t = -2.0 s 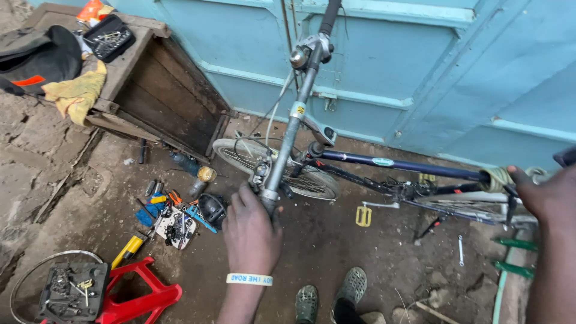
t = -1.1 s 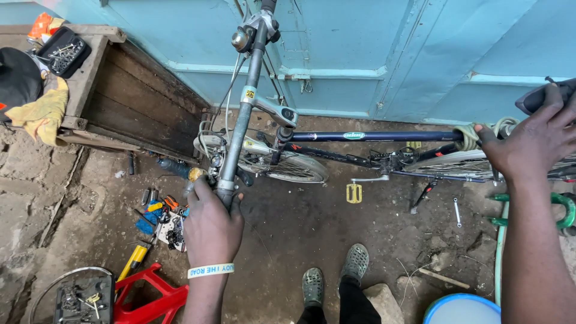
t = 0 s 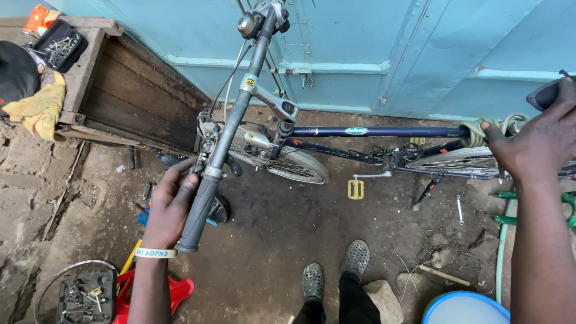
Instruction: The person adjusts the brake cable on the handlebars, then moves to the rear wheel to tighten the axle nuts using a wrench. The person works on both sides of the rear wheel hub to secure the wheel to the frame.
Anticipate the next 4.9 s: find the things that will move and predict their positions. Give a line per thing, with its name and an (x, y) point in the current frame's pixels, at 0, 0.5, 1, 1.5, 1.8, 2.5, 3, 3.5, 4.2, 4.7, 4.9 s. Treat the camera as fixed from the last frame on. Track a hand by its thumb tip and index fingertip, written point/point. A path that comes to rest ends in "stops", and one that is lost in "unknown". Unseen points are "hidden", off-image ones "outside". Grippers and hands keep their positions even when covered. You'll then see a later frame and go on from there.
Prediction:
dark blue bicycle: (357, 139) (352, 136) (340, 130) (347, 137) (356, 133) (360, 133) (357, 136) (344, 146) (291, 149) (278, 141) (277, 141)
pale grey brake cable: hidden hidden hidden hidden hidden hidden hidden hidden (189, 158) (200, 147) (211, 141)
left hand: (194, 178)/(197, 160) (232, 178)/(192, 139) (223, 149)/(217, 117) (225, 149)/(201, 123) (233, 144)/(204, 127) (235, 150)/(209, 132) (224, 161)/(197, 137) (241, 184)/(211, 176) (214, 194)/(220, 187) (239, 168)/(235, 174) (250, 168)/(248, 172)
right hand: (488, 122)/(564, 83) (485, 113)/(541, 81) (368, 210)/(385, 188) (318, 268)/(326, 257) (332, 261)/(340, 252) (338, 264)/(345, 255) (330, 256)/(337, 247) (313, 235)/(315, 225) (252, 218)/(262, 206) (264, 219)/(274, 204) (264, 219)/(273, 210)

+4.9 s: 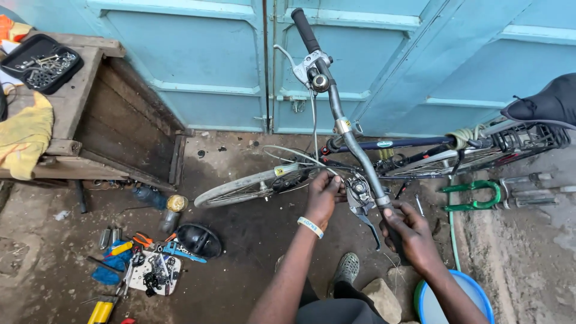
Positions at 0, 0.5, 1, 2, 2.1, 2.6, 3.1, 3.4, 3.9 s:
dark blue bicycle: (384, 148) (387, 149) (386, 148) (376, 147) (376, 147) (370, 150) (368, 150) (368, 146) (368, 141)
pale grey brake cable: (304, 157) (304, 156) (304, 156) (300, 154) (300, 156) (299, 160) (294, 175) (293, 175) (291, 165)
left hand: (339, 178)/(340, 181) (342, 179)/(344, 178) (342, 180)/(346, 180) (342, 177)/(342, 176) (345, 177)/(346, 177) (348, 183)/(346, 180) (350, 196)/(352, 188) (348, 185)/(349, 185) (349, 181)/(353, 176)
right hand: (386, 214)/(382, 207) (374, 228)/(394, 214) (378, 236)/(397, 225) (359, 235)/(394, 224) (361, 235)/(399, 220) (363, 238)/(399, 231) (365, 226)/(392, 223) (365, 219)/(391, 224) (370, 216)/(394, 207)

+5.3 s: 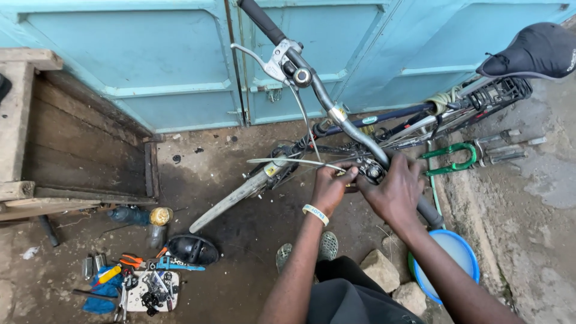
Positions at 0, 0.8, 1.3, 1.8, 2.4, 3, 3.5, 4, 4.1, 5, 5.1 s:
dark blue bicycle: (369, 126) (333, 127) (332, 135) (336, 135) (336, 132) (333, 132) (339, 131) (342, 129) (342, 128) (340, 123) (342, 122)
pale grey brake cable: (299, 161) (298, 164) (302, 177) (302, 182) (300, 179) (300, 179) (308, 181) (311, 173) (310, 178) (311, 150) (314, 156)
left hand: (360, 170)/(361, 166) (353, 165)/(358, 160) (351, 174)/(359, 166) (352, 175)/(359, 170) (349, 167)/(354, 165) (346, 167)/(352, 163) (350, 166)/(355, 164) (356, 163)/(358, 158) (353, 163)/(358, 164) (361, 152)/(363, 150) (356, 150)/(359, 149)
right hand: (360, 183)/(387, 158) (368, 165)/(387, 162) (382, 171)/(392, 156) (388, 172)/(398, 160) (385, 171)/(396, 161) (387, 168)/(397, 158) (385, 172)/(397, 163) (385, 175)/(399, 166) (384, 175)/(398, 166) (378, 170)/(392, 147) (376, 171)/(395, 151)

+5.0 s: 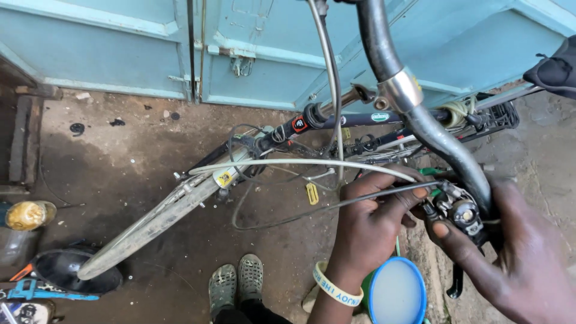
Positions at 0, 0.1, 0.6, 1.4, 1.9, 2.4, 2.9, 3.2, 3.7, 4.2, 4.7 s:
dark blue bicycle: (369, 121) (373, 119) (384, 113) (387, 110) (386, 114) (386, 112) (385, 105) (394, 103) (394, 102) (384, 106) (356, 112)
pale grey brake cable: (311, 162) (323, 179) (321, 185) (313, 190) (309, 197) (307, 192) (300, 164) (303, 161) (302, 157) (300, 165) (290, 162)
left hand: (422, 188)/(423, 183) (427, 187)/(429, 185) (425, 190)/(429, 183) (421, 198)/(418, 183) (424, 199)/(425, 195) (426, 199)/(417, 192) (414, 175)/(413, 171) (412, 175)/(410, 166) (416, 167)/(410, 159) (412, 172)/(407, 160) (404, 188)/(396, 169)
right hand: (438, 227)/(466, 185) (436, 227)/(467, 193) (434, 217)/(460, 170) (436, 215)/(461, 161) (434, 221)/(461, 183) (440, 229)/(459, 169) (480, 231)/(473, 168) (478, 221)/(463, 164) (478, 222)/(465, 164) (474, 229)/(466, 173) (493, 218)/(485, 166)

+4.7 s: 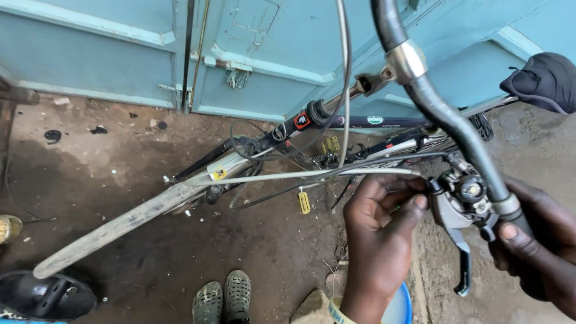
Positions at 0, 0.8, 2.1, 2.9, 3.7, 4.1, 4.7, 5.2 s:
dark blue bicycle: (364, 124) (376, 125) (443, 129) (436, 131) (440, 139) (437, 141) (446, 142) (442, 141)
pale grey brake cable: (311, 173) (320, 165) (407, 102) (407, 102) (383, 130) (404, 160) (467, 128) (454, 107)
left hand: (425, 200)/(415, 181) (421, 179)/(425, 172) (557, 149)/(408, 112) (506, 207)/(414, 168) (511, 224)/(422, 182) (507, 238)/(419, 191) (520, 239)/(440, 186) (513, 241)/(428, 191)
right hand: (505, 228)/(491, 178) (490, 233)/(478, 187) (513, 254)/(457, 188) (302, 208)/(286, 196) (326, 161)/(311, 167) (331, 175)/(303, 161) (388, 148)/(365, 157) (401, 171)/(389, 169)

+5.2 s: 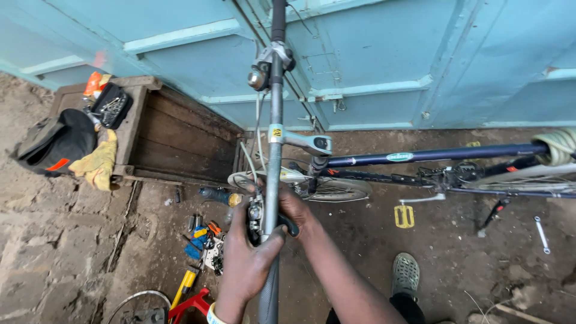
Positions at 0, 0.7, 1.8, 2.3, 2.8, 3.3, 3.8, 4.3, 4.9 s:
dark blue bicycle: (396, 162) (384, 166) hidden hidden (523, 183) stops
small silver wrench: (542, 235) (542, 235) (542, 235) (542, 235) (542, 235) (546, 218) (544, 218) (558, 200) (546, 203)
pale grey brake cable: (248, 160) (244, 158) (261, 136) hidden hidden hidden hidden hidden hidden
left hand: (283, 231)/(257, 198) (276, 232)/(251, 210) unknown
right hand: (259, 188)/(254, 186) (258, 198)/(252, 195) (503, 245)/(499, 241) (536, 265)/(526, 260) (542, 246)/(535, 247) (546, 228)/(550, 231) (537, 224)/(540, 226) (568, 201)/(555, 199) (567, 192)/(560, 192)

